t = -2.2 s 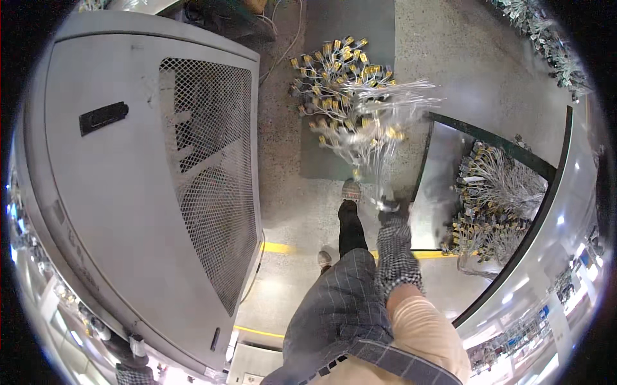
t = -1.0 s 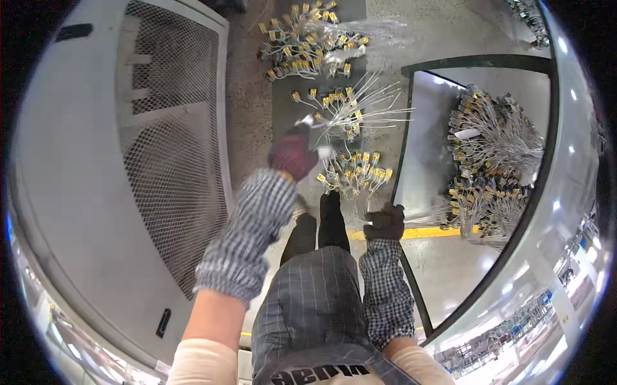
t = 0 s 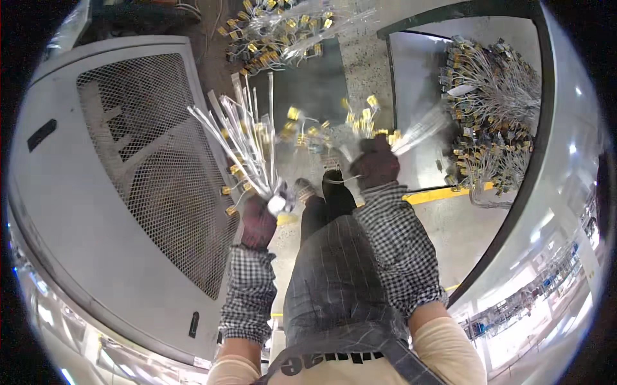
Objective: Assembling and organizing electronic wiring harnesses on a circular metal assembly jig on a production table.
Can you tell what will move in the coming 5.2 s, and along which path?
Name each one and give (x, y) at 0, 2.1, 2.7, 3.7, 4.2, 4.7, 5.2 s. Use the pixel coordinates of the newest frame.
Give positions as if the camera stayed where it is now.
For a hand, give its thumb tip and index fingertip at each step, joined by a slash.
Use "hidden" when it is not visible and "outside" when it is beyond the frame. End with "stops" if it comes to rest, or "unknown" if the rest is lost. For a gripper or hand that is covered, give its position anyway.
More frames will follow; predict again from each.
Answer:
wire harness bundle with yellow connectors: (371, 133) (395, 179) (386, 174) (344, 236) (237, 372) (185, 360) hidden
wire harness bundle with yellow connectors: (247, 159) (262, 156) (298, 92) (295, 93) (295, 93) hidden hidden
left hand: (262, 195)/(273, 186) (233, 201)/(232, 186) (266, 95)/(251, 87) (366, 288)/(381, 270) (345, 357)/(348, 350) outside unknown
right hand: (373, 152)/(376, 148) (396, 201)/(402, 191) (404, 201)/(398, 202) (386, 284)/(386, 268) unknown

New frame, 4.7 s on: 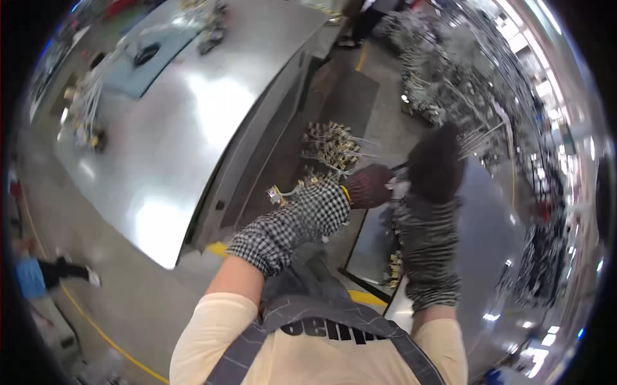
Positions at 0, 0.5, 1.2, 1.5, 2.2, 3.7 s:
wire harness bundle with yellow connectors: (307, 187) (476, 236) (492, 256) (498, 256) (491, 256) (481, 255)
left hand: (393, 194)/(390, 188) (499, 227)/(498, 217) (521, 260)/(521, 258) (509, 274)/(504, 272) stops
right hand: (449, 149)/(436, 131) (590, 198)/(575, 190) (565, 243)/(553, 239) (552, 250)/(557, 249) (561, 260)/(547, 242) (533, 265)/(531, 271)

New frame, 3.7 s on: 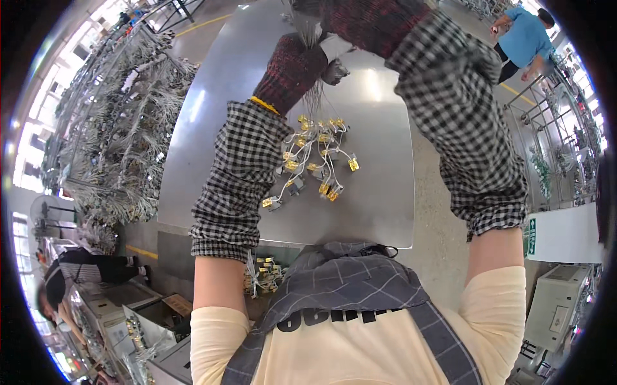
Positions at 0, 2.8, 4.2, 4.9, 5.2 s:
wire harness bundle with yellow connectors: (313, 146) (218, 361) outside outside outside
wire harness bundle with yellow connectors: hidden hidden hidden (268, 284) (283, 259)
left hand: (344, 44)/(341, 51) outside outside outside outside
right hand: outside (231, 372)/(212, 359) outside (243, 265)/(244, 262) (278, 236)/(283, 235)

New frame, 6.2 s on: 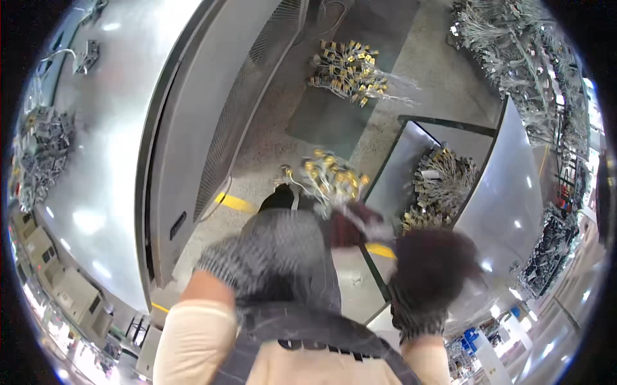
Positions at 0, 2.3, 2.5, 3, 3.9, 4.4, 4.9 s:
wire harness bundle with yellow connectors: (333, 188) (317, 144) (310, 147) (325, 143) hidden hidden hidden
left hand: (381, 234)/(381, 212) (354, 179)/(355, 163) (352, 178)/(355, 163) (361, 169)/(361, 160) (463, 339)/(493, 314) unknown
right hand: (427, 195)/(416, 197) (362, 175)/(367, 171) (361, 173)/(364, 167) (379, 173)/(384, 155) unknown

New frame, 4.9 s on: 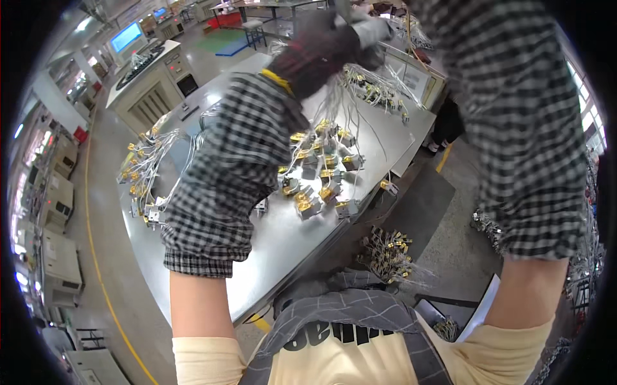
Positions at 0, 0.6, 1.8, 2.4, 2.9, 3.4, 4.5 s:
wire harness bundle with yellow connectors: (326, 149) (337, 158) (329, 158) (351, 153) (360, 152) (343, 179) (355, 199)
left hand: (380, 18)/(381, 25) (358, 69)/(349, 72) (331, 71)/(331, 76) (364, 72)/(361, 80) (360, 103)/(340, 78) (352, 86)/(340, 66) (305, 154)/(298, 144)
right hand: outside outside (328, 110)/(321, 103) unknown

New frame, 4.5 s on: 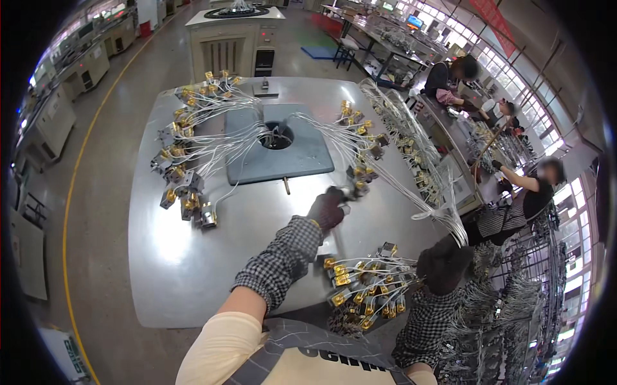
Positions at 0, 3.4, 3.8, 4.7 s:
wire harness bundle with yellow connectors: (381, 279) hidden hidden (340, 202)
wire harness bundle with yellow connectors: hidden (304, 352) (297, 357) outside
left hand: (351, 210)/(349, 196) (316, 301)/(336, 292) (248, 361)/(259, 358) outside
right hand: (473, 249)/(443, 246) (318, 366)/(312, 365) (325, 371)/(323, 369) outside

